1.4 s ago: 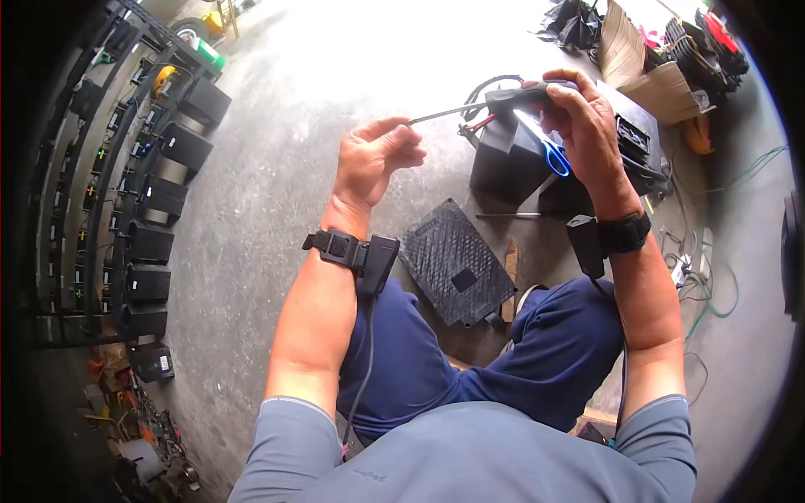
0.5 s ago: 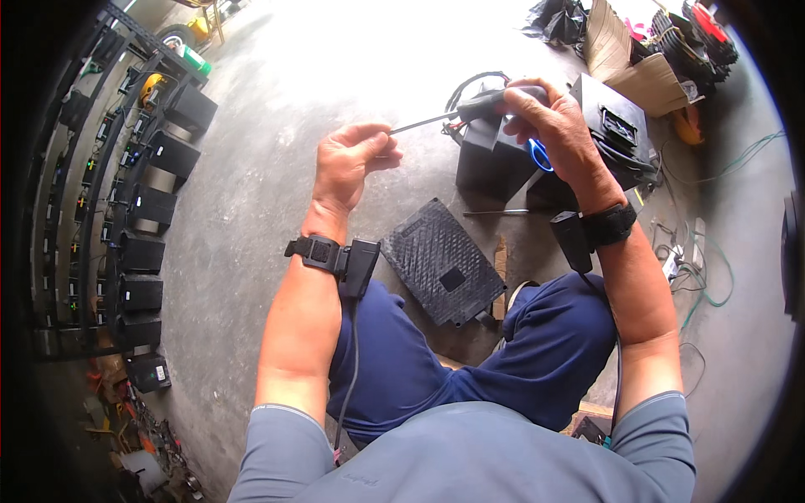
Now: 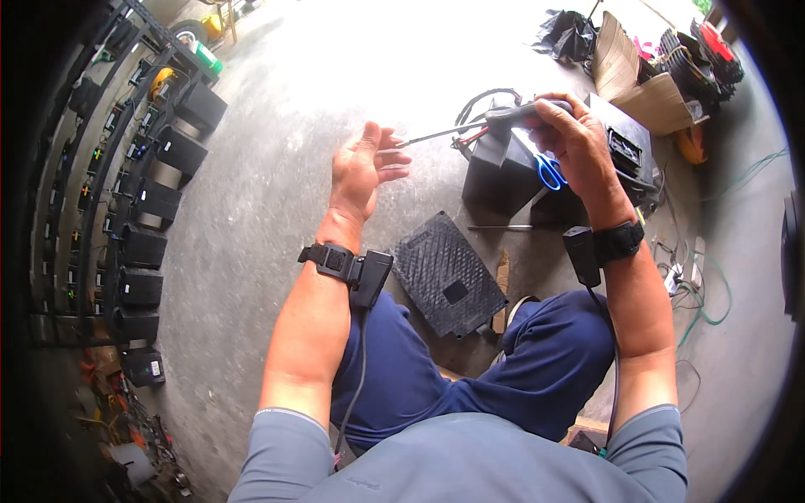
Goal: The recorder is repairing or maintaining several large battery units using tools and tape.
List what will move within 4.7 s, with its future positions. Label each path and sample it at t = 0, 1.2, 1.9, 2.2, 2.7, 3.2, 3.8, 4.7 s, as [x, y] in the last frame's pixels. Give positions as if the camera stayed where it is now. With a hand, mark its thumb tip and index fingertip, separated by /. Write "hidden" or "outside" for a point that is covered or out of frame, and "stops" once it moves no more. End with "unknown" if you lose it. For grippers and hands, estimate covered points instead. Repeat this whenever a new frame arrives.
black and red screwdriver: [496, 119] [464, 186] [439, 205] [439, 206] [439, 205] [439, 204] hidden hidden
left hand: [371, 125]/[394, 134] [390, 124]/[406, 137] [407, 141]/[418, 152] [415, 142]/[421, 154] [429, 156]/[429, 161] [421, 140]/[421, 149] [420, 169]/[414, 169] [421, 173]/[415, 171]
right hand: [542, 105]/[535, 102] [467, 189]/[470, 170] [446, 209]/[438, 196] [446, 204]/[444, 195] [436, 202]/[436, 201] [441, 207]/[441, 196] [436, 199]/[436, 193] [439, 199]/[434, 192]

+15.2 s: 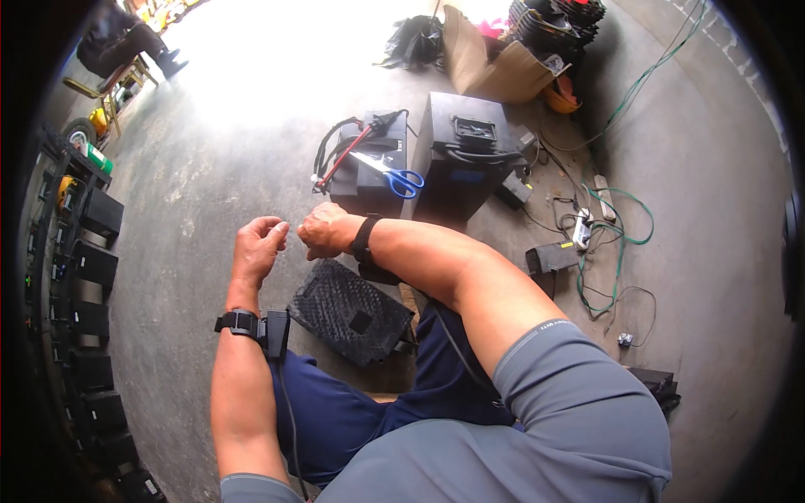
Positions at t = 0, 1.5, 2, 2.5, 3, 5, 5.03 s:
black and red screwdriver: [311, 253] [323, 121] [518, 87] [515, 105] [505, 107] stops
right hand: [315, 258]/[318, 242] [340, 104]/[340, 87] [539, 64]/[545, 67] [532, 84]/[537, 87] [518, 83]/[527, 86] [516, 78]/[526, 77] [517, 79]/[527, 78]

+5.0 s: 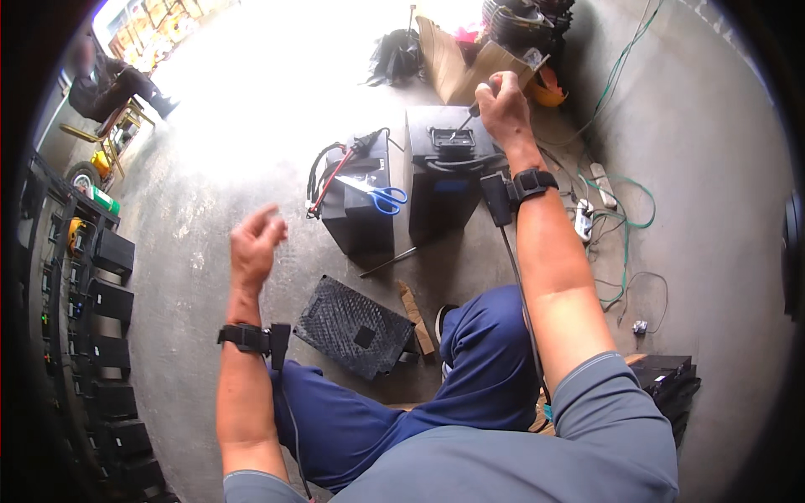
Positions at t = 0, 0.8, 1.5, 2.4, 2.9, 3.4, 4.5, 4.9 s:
black and red screwdriver: [474, 111] [485, 110] [490, 112] [499, 115] [494, 113] [493, 111] [496, 104] [467, 100]
left hand: [276, 221]/[271, 206] [424, 151]/[413, 141] [445, 144]/[437, 137] [439, 138]/[436, 134] [435, 142]/[431, 136] [439, 142]/[429, 133] [437, 132]/[433, 129] [402, 144]/[399, 140]
right hand: [484, 81]/[495, 78] [500, 85]/[507, 87] [505, 92]/[509, 94] [514, 97]/[519, 98] [510, 96]/[513, 95] [509, 94]/[511, 93] [517, 87]/[518, 86] [494, 76]/[489, 79]

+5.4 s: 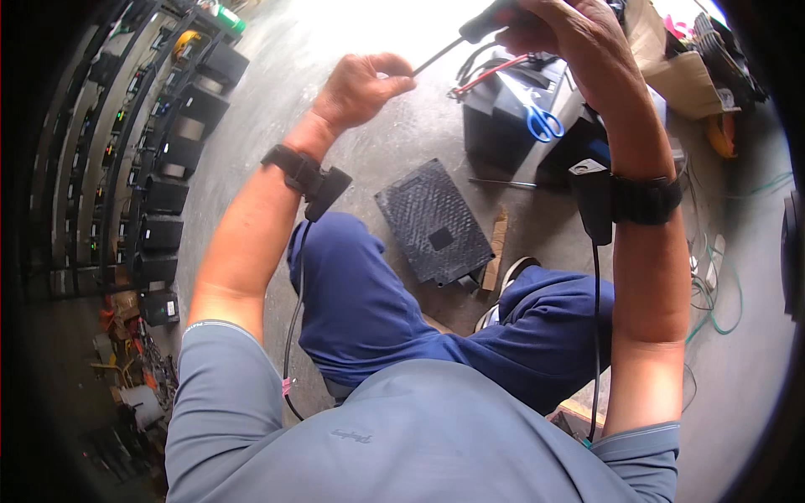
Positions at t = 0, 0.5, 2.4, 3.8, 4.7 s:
black and red screwdriver: [478, 26] [356, 153] hidden hidden hidden
left hand: [412, 85]/[410, 77] [376, 188]/[376, 184] [358, 184]/[355, 183] [387, 184]/[380, 178] [388, 188]/[384, 171]
right hand: outside [346, 141]/[360, 132] [384, 50]/[390, 45] outside outside

